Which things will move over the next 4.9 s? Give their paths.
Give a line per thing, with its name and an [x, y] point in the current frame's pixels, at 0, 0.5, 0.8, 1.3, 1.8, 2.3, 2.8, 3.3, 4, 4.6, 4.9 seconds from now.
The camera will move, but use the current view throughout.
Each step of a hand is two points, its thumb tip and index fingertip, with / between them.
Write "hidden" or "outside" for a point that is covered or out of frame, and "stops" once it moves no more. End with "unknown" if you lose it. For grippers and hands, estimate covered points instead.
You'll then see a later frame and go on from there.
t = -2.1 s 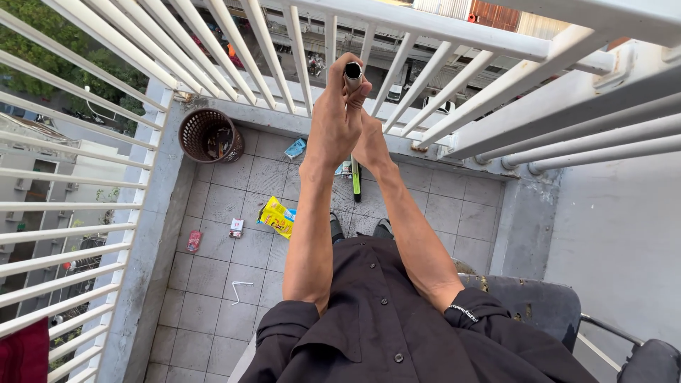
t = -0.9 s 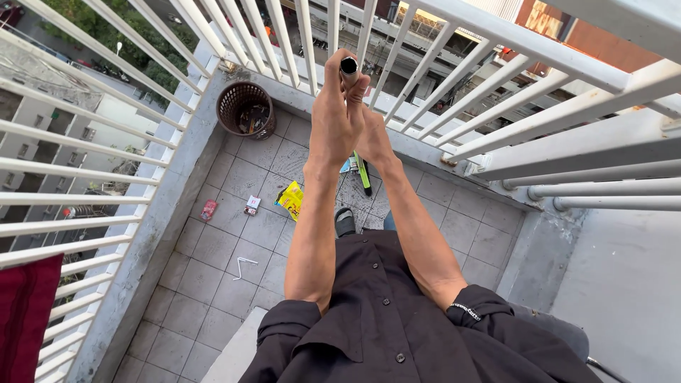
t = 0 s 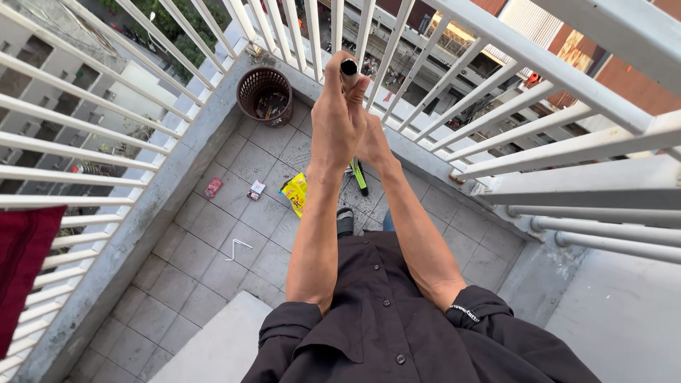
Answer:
green-headed broom with long handle: [360, 177] [382, 181] [403, 178] [434, 172] [445, 178] [435, 181] [411, 192] [391, 199] [374, 209] [389, 192] [400, 179]
left hand: [362, 78]/[349, 58] [405, 69]/[390, 44] [425, 73]/[409, 52] [433, 98]/[417, 85] [440, 111]/[423, 99] [416, 116]/[398, 106] [386, 125]/[366, 113] [370, 125]/[348, 113] [359, 120]/[338, 106] [381, 111]/[364, 95] [387, 94]/[370, 79]
right hand: [337, 131]/[343, 113] [360, 128]/[365, 116] [372, 126]/[375, 118] [385, 140]/[383, 124] [389, 151]/[386, 134] [374, 153]/[369, 135] [353, 163]/[347, 142] [339, 169]/[339, 152] [334, 166]/[332, 149] [347, 149]/[346, 129] [353, 141]/[351, 117]

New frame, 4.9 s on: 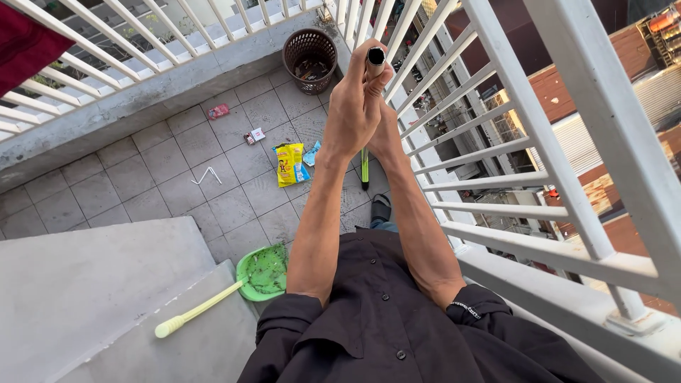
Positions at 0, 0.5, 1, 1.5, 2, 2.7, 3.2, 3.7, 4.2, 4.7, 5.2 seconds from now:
green-headed broom with long handle: [365, 168] [395, 158] [396, 151] [384, 157] [367, 171] [383, 165] [416, 148] [422, 144] [410, 137] [391, 128] [371, 132]
left hand: [388, 73]/[380, 49] [414, 63]/[407, 40] [409, 53]/[395, 32] [385, 57]/[371, 35] [378, 58]/[363, 36] [398, 52]/[382, 26] [422, 55]/[409, 35] [431, 55]/[418, 36] [406, 43]/[393, 26] [384, 32]/[367, 14] [341, 42]/[325, 25]
right hand: [347, 116]/[358, 95] [370, 108]/[375, 91] [366, 105]/[369, 90] [349, 111]/[351, 95] [339, 121]/[344, 107] [351, 113]/[355, 96] [372, 106]/[372, 90] [379, 105]/[378, 89] [365, 95]/[363, 79] [348, 91]/[346, 71] [326, 99]/[322, 76]

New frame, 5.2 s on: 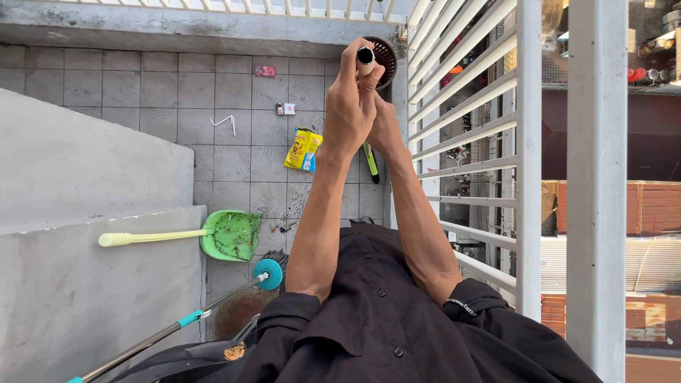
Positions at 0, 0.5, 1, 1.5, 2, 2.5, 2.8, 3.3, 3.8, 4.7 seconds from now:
green-headed broom with long handle: [370, 161] [349, 166] [333, 179] [336, 193] [344, 212] [349, 237] [353, 243] [345, 233] [327, 206] [281, 179]
left hand: [376, 68]/[368, 46] [349, 75]/[335, 55] [321, 96]/[308, 77] [320, 111]/[305, 95] [324, 136]/[305, 120] [326, 168]/[306, 153] [331, 182]/[312, 167] [315, 166]/[298, 152] [296, 141]/[279, 127] [219, 112]/[200, 101]
right hand: [348, 110]/[355, 88] [331, 118]/[336, 98] [314, 133]/[319, 116] [315, 146]/[318, 128] [318, 165]/[320, 151] [320, 188]/[322, 177] [322, 192]/[322, 180] [308, 185]/[307, 167] [297, 159]/[298, 146] [254, 141]/[259, 134]

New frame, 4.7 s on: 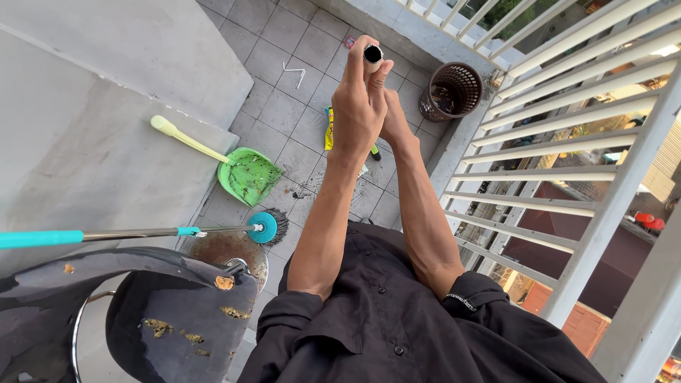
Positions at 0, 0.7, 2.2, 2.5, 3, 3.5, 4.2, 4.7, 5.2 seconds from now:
green-headed broom with long handle: [375, 150] [352, 172] [385, 153] [378, 155] [361, 163] [351, 178] [342, 199] [343, 199] [353, 194]
yellow snack bag: [329, 129] [329, 129] [329, 129] [329, 129] hidden hidden hidden hidden [304, 170]
left hand: [386, 62]/[374, 43] [347, 85]/[332, 67] [358, 91]/[344, 81] [345, 97]/[329, 87] [322, 109]/[306, 100] [310, 127]/[293, 119] [296, 151]/[279, 143] [302, 147]/[284, 137] [336, 119]/[313, 101]
right hand: [357, 103]/[364, 99] [335, 122]/[339, 113] [343, 119]/[343, 111] [335, 126]/[332, 116] [320, 134]/[317, 125] [315, 148]/[311, 137] [307, 163]/[304, 153] [308, 162]/[307, 154] [321, 144]/[323, 134]

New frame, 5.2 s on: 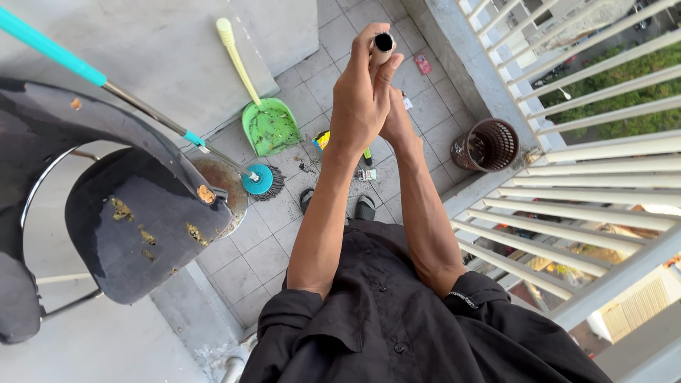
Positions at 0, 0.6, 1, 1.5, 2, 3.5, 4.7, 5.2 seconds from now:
green-headed broom with long handle: [367, 154] [427, 84] [461, 73] [485, 106] [477, 152] [455, 264] [475, 288] [379, 204]
yellow snack bag: [323, 140] [337, 137] [342, 132] [337, 149] stops
left hand: [396, 57]/[384, 30] [452, 52]/[454, 3] [475, 62]/[490, 16] [484, 107]/[504, 72] [471, 155]/[493, 129] [534, 308]/[569, 308] [550, 343]/[586, 337] [538, 328]/[565, 321]
right hand: [359, 103]/[365, 95] [400, 88]/[407, 85] [429, 86]/[436, 82] [446, 108]/[455, 107] [439, 150]/[446, 148] [588, 338]/[613, 340] [588, 380]/outside [567, 356]/[604, 367]

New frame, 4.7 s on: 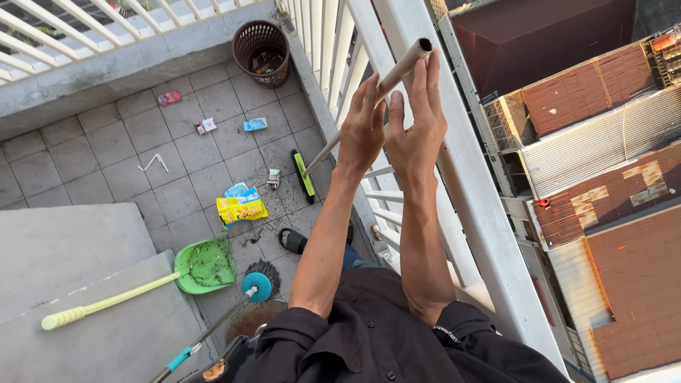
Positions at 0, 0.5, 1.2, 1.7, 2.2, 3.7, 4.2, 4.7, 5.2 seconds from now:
green dustpan with pale yellow handle: [197, 269] [197, 269] [197, 269] [197, 269] [197, 269] [186, 251] [169, 228] [168, 223] [167, 219]
left hand: [382, 104]/[374, 73] [345, 127]/[338, 102] [101, 307]/[80, 300] [41, 382]/outside [31, 374]/outside [49, 313]/[17, 321] [18, 303]/outside [11, 290]/outside [11, 278]/outside
right hand: [400, 94]/[420, 56] [357, 121]/[361, 96] [136, 273]/[98, 254] [81, 334]/[42, 324] [50, 341]/[7, 342] [46, 306]/[22, 314] [13, 291]/outside [11, 277]/outside [6, 270]/outside

